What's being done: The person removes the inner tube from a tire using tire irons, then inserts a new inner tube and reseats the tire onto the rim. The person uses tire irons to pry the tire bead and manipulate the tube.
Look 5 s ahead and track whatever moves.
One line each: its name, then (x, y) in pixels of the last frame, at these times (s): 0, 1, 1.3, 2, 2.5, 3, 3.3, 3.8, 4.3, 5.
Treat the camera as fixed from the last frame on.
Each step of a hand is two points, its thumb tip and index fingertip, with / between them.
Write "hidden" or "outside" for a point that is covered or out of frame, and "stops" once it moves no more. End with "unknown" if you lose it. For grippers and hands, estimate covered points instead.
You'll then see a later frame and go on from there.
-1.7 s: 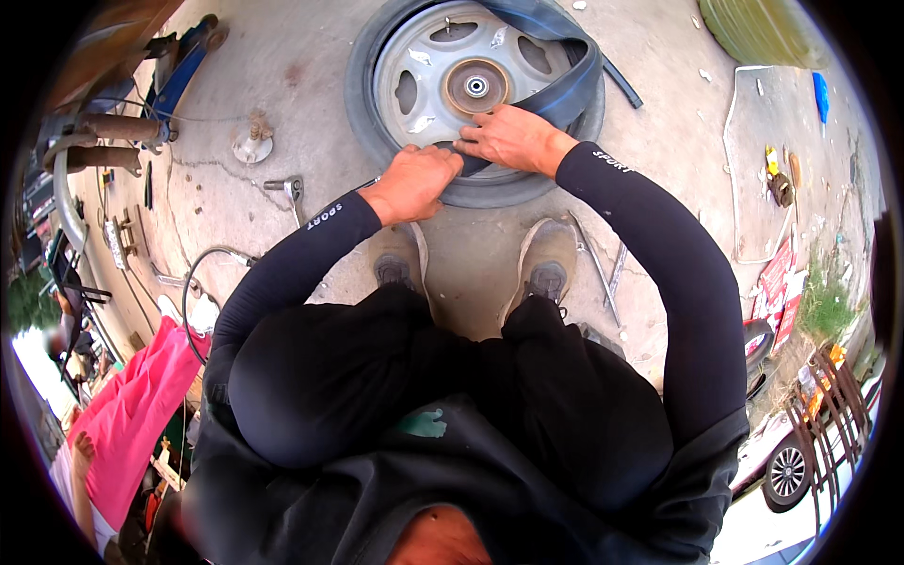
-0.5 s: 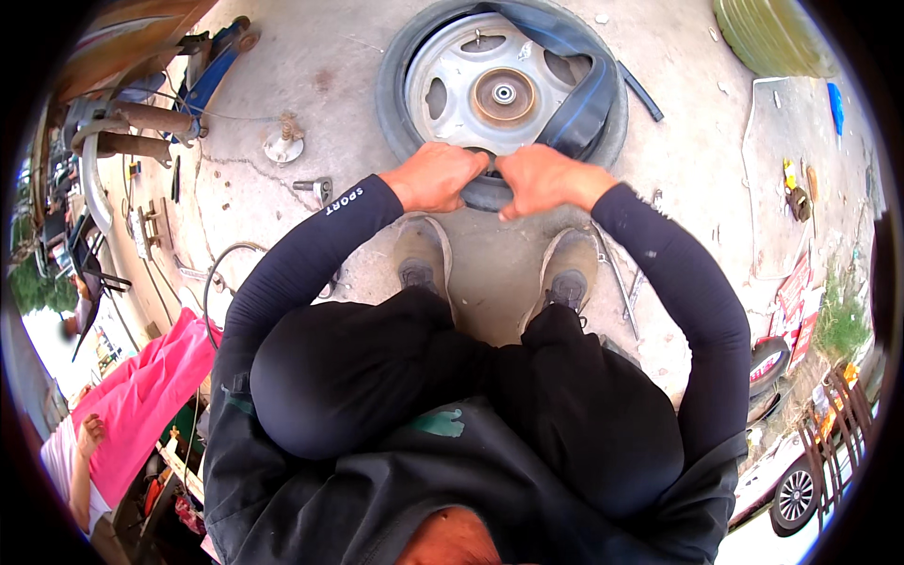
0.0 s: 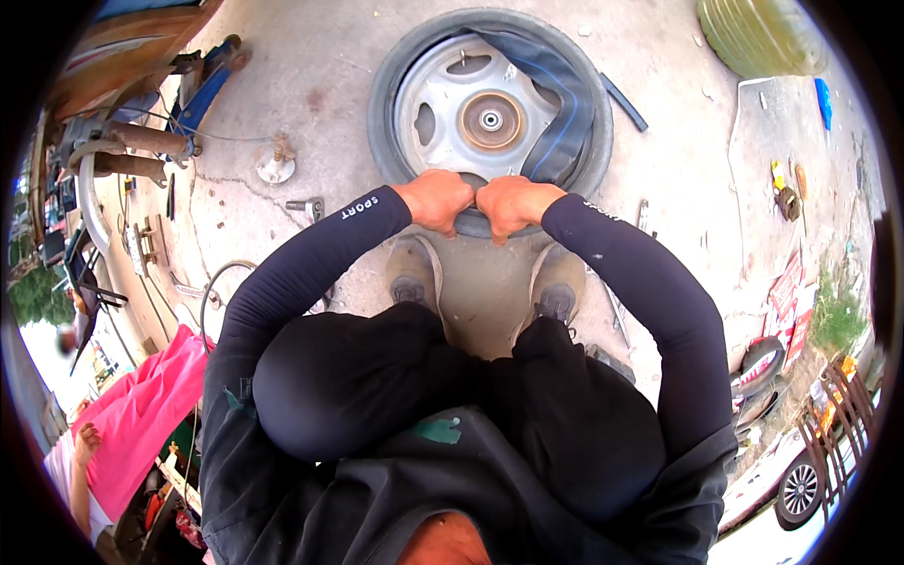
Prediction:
black rubber inner tube: (571, 110) (563, 108) (567, 128) (567, 137) (567, 136) (561, 153) (553, 159) (553, 142) (568, 172) (573, 160)
left hand: (448, 233)/(455, 208) (428, 214)/(437, 177) (478, 248)/(496, 217) (450, 226)/(467, 195) (449, 226)/(463, 202) (442, 236)/(454, 212) (438, 238)/(445, 211) (423, 217)/(431, 181) (467, 239)/(483, 205) (448, 232)/(472, 206)
right hand: (503, 238)/(497, 220) (551, 178)/(538, 155) (523, 200)/(515, 181) (497, 190)/(491, 180) (492, 242)/(503, 209) (492, 252)/(490, 230) (482, 249)/(487, 232) (519, 203)/(515, 181) (501, 229)/(509, 208) (518, 234)/(511, 210)

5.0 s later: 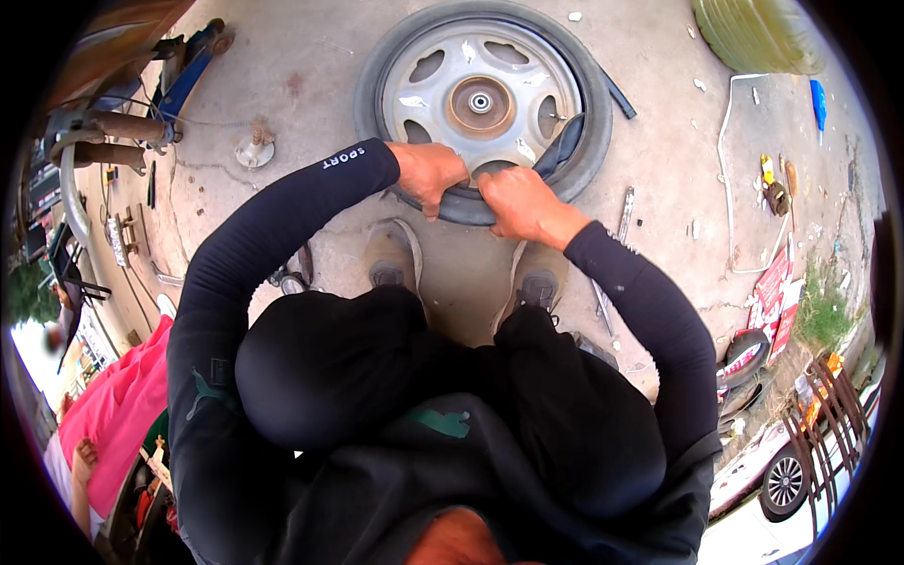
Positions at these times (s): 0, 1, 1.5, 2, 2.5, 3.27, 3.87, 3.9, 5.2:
silver wheel with black tire: (480, 105) (483, 110) (486, 103) (484, 113) (479, 108) (473, 97) (395, 128) (396, 128) (435, 160)
black rubber inner tube: (559, 148) (495, 196) (486, 197) (476, 210) hidden hidden hidden hidden hidden
left hand: (429, 218)/(454, 192) (459, 236)/(470, 196) (447, 223)/(456, 189) (444, 239)/(447, 215) (444, 232)/(462, 201) (473, 233)/(485, 188) (326, 129)/(349, 25) (328, 133)/(350, 30) (359, 179)/(363, 74)
right hand: (501, 222)/(494, 197) (517, 238)/(514, 188) (518, 230)/(520, 203) (508, 237)/(503, 227) (571, 143)/(608, 128) (572, 90)/(584, 80) (484, 156)/(509, 68) (486, 156)/(510, 69) (506, 173)/(509, 119)

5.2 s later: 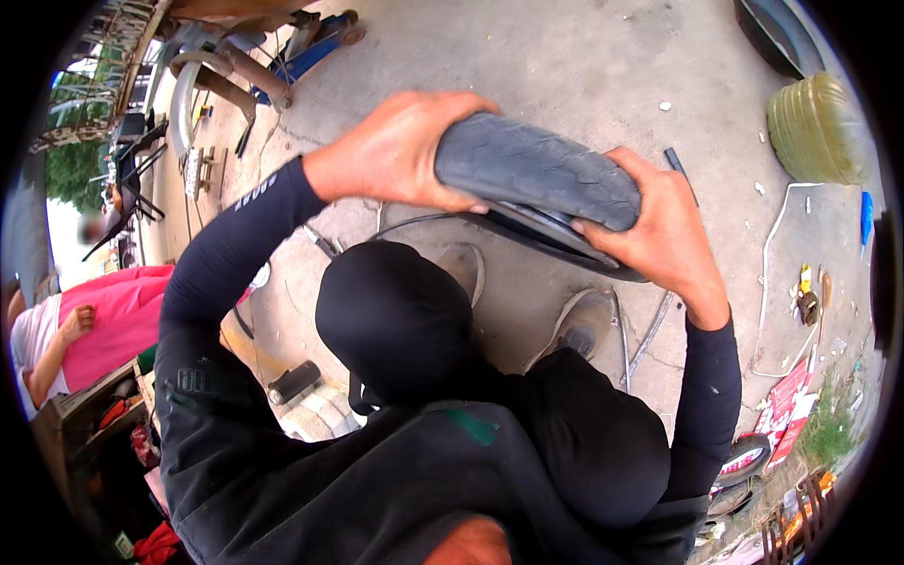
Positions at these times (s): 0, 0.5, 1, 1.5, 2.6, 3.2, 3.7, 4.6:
silver wheel with black tire: (537, 195) (575, 215) (596, 226) (647, 235) (628, 155) (616, 154) (619, 149) (669, 161)
left hand: (475, 191)/(500, 112) (568, 208)/(590, 130) (598, 219)/(626, 148) (641, 225)/(670, 179) (638, 141)/(664, 88) (618, 137)/(622, 80) (636, 114)/(621, 75) (679, 91)/(664, 44)
right hand: (586, 221)/(598, 180) (637, 219)/(653, 164) (653, 233)/(666, 178) (670, 255)/(704, 212) (657, 172)/(693, 118) (678, 181)/(714, 140) (654, 134)/(684, 105) (738, 154)/(758, 142)

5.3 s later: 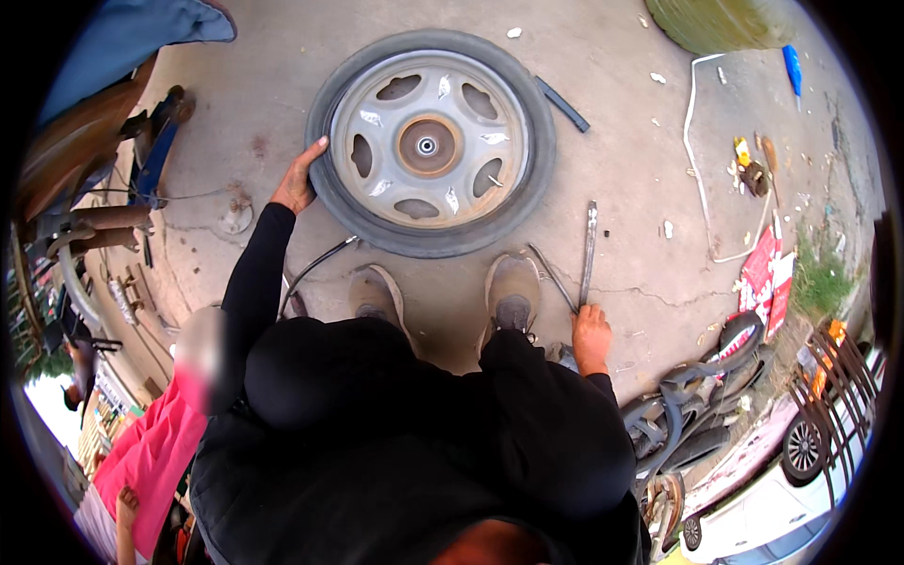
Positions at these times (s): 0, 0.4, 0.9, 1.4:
silver wheel with black tire: (429, 144) (435, 140) (452, 138) (440, 146)
thin steel tire iron: (555, 280) (598, 255) (540, 189) (540, 160)
left hand: (322, 137)/(339, 138) (338, 119)/(336, 119) (376, 65)/(353, 68) (372, 76)/(355, 69)
right hand: (572, 317)/(584, 316) (609, 305)/(616, 305) (633, 247)/(627, 206) (626, 216)/(605, 177)

